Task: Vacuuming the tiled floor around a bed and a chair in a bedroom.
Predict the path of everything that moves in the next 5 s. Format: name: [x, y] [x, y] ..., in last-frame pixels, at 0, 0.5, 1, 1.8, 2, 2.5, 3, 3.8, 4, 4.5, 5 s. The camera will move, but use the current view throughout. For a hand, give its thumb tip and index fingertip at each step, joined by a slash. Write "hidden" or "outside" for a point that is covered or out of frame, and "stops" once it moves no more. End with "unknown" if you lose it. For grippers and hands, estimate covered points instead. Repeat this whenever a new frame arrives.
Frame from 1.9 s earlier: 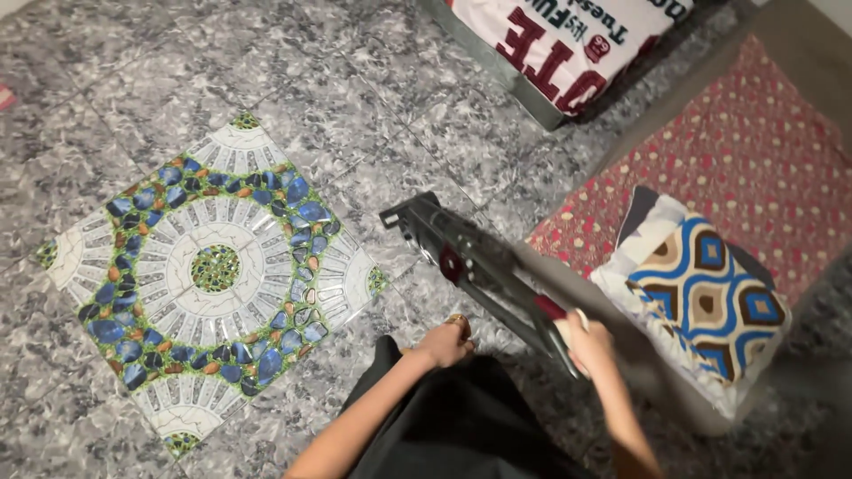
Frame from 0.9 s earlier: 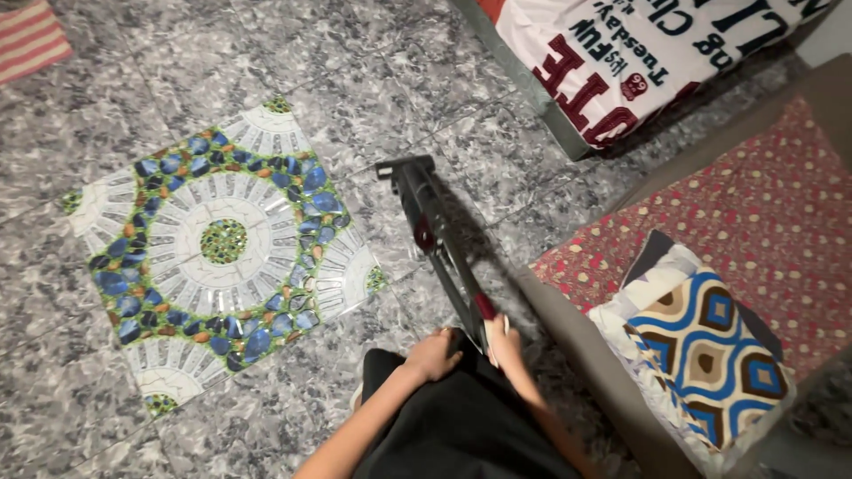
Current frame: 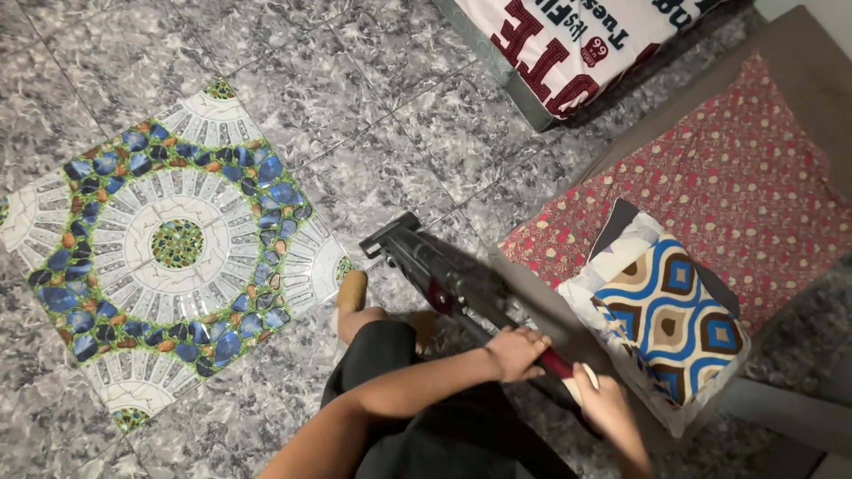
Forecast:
gray and red stick vacuum cleaner: [457, 287] [402, 225] [344, 153] [341, 156] [357, 175] [384, 208] [348, 175] [238, 115] [254, 120] [320, 160] [381, 224]
left hand: [538, 375]/[546, 343] [471, 298]/[474, 259] [399, 269]/[386, 227] [401, 261]/[391, 226] [413, 275]/[415, 236] [451, 303]/[457, 266] [416, 259]/[415, 213] [297, 217]/[285, 188] [301, 210]/[291, 179] [374, 248]/[381, 215] [444, 312]/[450, 280]
right hand: [578, 365]/[578, 388] [496, 278]/[499, 314] [417, 199]/[421, 228] [405, 226]/[418, 247] [419, 252]/[427, 267] [463, 287]/[470, 300] [420, 227]/[437, 241] [296, 175]/[301, 200] [317, 182]/[323, 207] [395, 232]/[396, 254] [463, 298]/[455, 315]

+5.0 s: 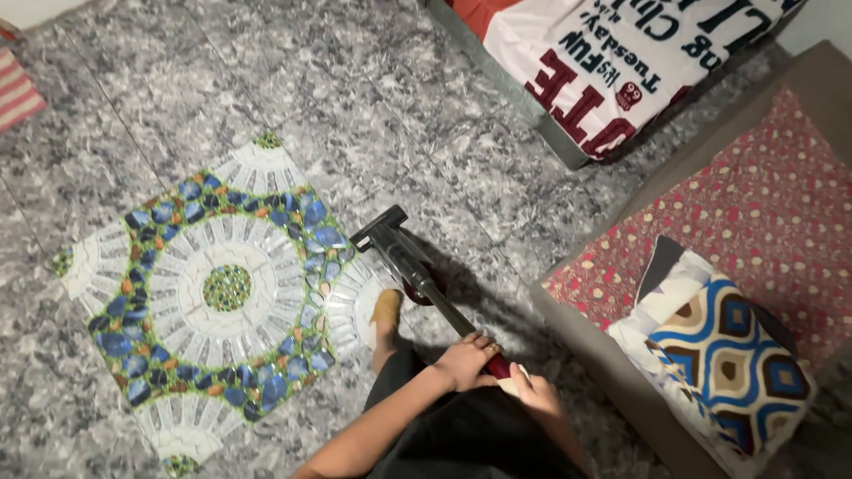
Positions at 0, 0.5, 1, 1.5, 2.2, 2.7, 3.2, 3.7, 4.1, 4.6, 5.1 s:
gray and red stick vacuum cleaner: [423, 283] [461, 327] [467, 352] [420, 301] [400, 271] [477, 351] [490, 378] [447, 301] [416, 251] [432, 292] [442, 320]
left hand: [494, 383]/[498, 346] [542, 438]/[554, 415] [544, 462]/[560, 456] [483, 414]/[489, 378] [463, 376]/[465, 346] [557, 474]/[566, 451] outside [503, 425]/[507, 391] [459, 346]/[459, 308] [496, 408]/[495, 362] [508, 431]/[521, 406]
right hand: [514, 367]/[503, 383] [569, 447]/[562, 445] outside [494, 402]/[497, 419] [478, 367]/[482, 387] outside outside [513, 424]/[515, 424] [470, 342]/[469, 367] [504, 406]/[501, 406] [523, 436]/[526, 458]

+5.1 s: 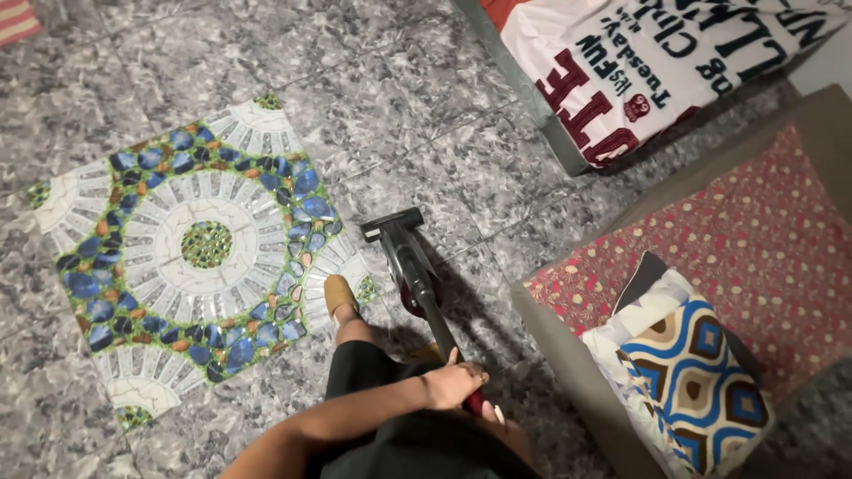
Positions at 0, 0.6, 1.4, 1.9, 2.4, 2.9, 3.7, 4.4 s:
gray and red stick vacuum cleaner: [421, 289] [415, 231] [427, 276] [401, 283] [386, 225] [401, 229] [400, 282] [391, 186]
left hand: [471, 400]/[487, 378] [462, 337]/[460, 291] [461, 392]/[475, 352] [401, 393]/[432, 374] [368, 334]/[382, 285] [391, 347]/[400, 297] [410, 376]/[425, 372] [345, 323]/[354, 288]
right hand: [486, 409]/[486, 431] [472, 317]/[467, 346] [482, 398]/[476, 427] [407, 411]/[400, 423] [394, 316]/[373, 334] [424, 323]/[405, 348] [409, 396]/[400, 398] [391, 269]/[394, 283]

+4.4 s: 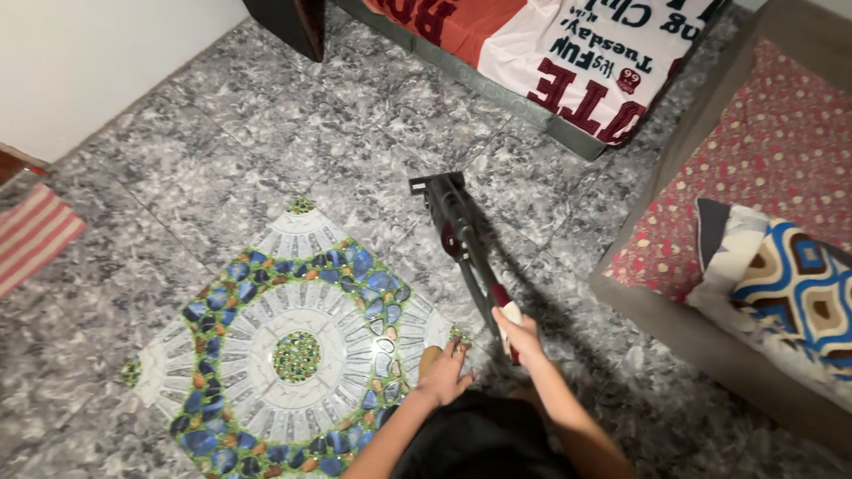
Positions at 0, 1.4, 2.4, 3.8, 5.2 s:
gray and red stick vacuum cleaner: [463, 237] [519, 426] [508, 336] [423, 372] [392, 356]
left hand: [474, 376]/[466, 340] outside outside/[498, 428] outside/[331, 463] [242, 473]/[249, 426]
right hand: [493, 310]/[500, 322] outside [506, 438]/[510, 449] outside [563, 426]/[557, 423]

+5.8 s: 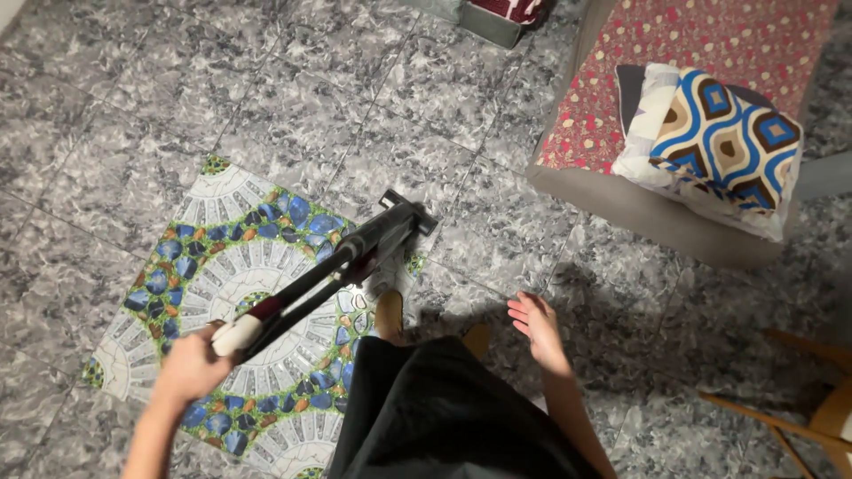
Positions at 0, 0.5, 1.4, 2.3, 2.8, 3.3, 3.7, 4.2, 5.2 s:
gray and red stick vacuum cleaner: [351, 253] [413, 212] [400, 247] [399, 259] [432, 199] [427, 220] [403, 271] [399, 293] [438, 191]
left hand: [235, 354]/[229, 328] [360, 317]/[352, 296] [344, 376]/[327, 351] [346, 377]/[329, 354] [398, 295]/[381, 277] [396, 326]/[377, 313] [372, 403]/[350, 389] [382, 424]/[353, 396] [467, 289]/[448, 280]
right hand: [524, 296]/[518, 294] [535, 300]/[532, 299] [539, 291]/[534, 291] [535, 295]/[530, 294] [555, 311]/[552, 310] [408, 326]/[389, 299] [373, 394]/[351, 381] [380, 413]/[361, 402] [453, 282]/[449, 280]

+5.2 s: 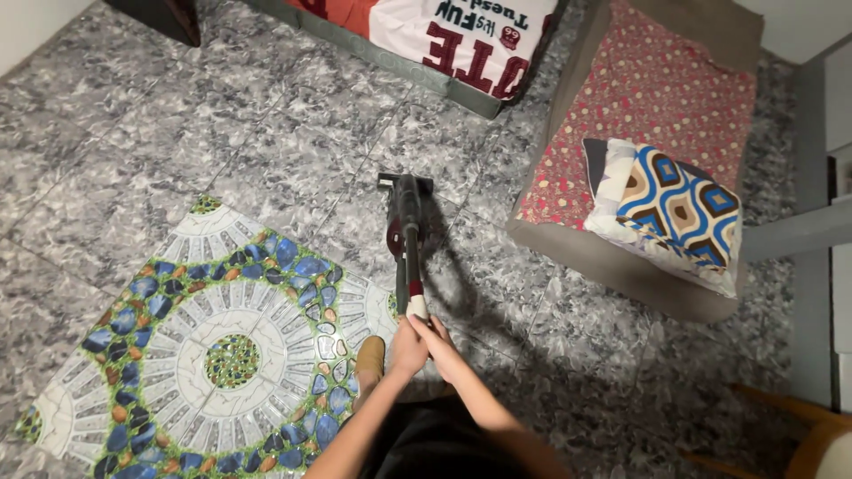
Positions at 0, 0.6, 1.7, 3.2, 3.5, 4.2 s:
gray and red stick vacuum cleaner: [409, 232] [439, 275] [458, 311] [393, 312] [385, 319] [326, 235]
left hand: [428, 328]/[410, 319] [490, 431]/[478, 394] [378, 400]/[362, 390] [438, 395]/[442, 354] [420, 409]/[426, 369] [336, 319]/[337, 279]
right hand: [415, 317]/[411, 317] [475, 387]/[473, 383] [572, 383]/[574, 367] [476, 417]/[484, 412] [454, 464]/[459, 450] [338, 330]/[345, 323]

